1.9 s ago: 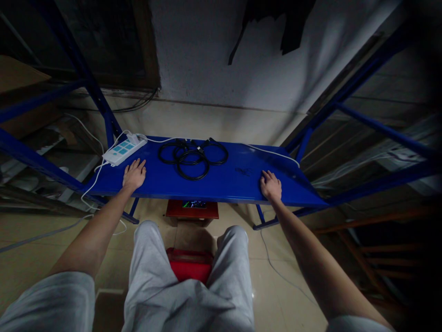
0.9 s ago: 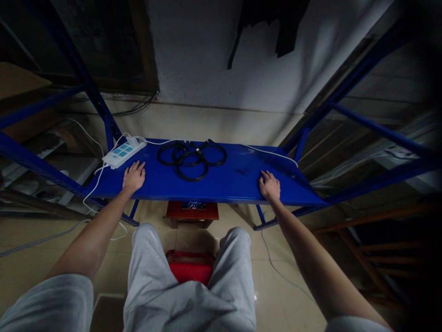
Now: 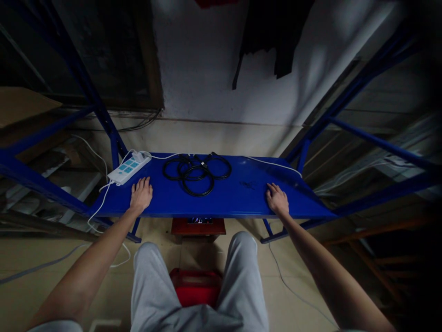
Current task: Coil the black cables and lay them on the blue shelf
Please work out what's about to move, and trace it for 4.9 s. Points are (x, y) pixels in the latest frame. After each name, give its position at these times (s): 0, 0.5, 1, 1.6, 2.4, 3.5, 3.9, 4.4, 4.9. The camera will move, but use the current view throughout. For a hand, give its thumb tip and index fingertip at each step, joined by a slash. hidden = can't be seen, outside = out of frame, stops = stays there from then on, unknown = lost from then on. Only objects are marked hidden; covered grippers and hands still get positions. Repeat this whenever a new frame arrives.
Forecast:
coiled black cable: (198, 182) (198, 182) (198, 181) (203, 189) stops
left hand: (150, 186)/(149, 177) (166, 191)/(171, 183) (190, 187)/(189, 183) (191, 190)/(188, 195) (189, 190)/(187, 188) stops
right hand: (268, 189)/(268, 184) (268, 190)/(268, 184) (273, 192)/(273, 182) (195, 183)/(196, 185) (191, 185)/(191, 187) (190, 188)/(191, 191) (188, 190)/(189, 190) (193, 191)/(191, 192) (190, 187)/(190, 194)

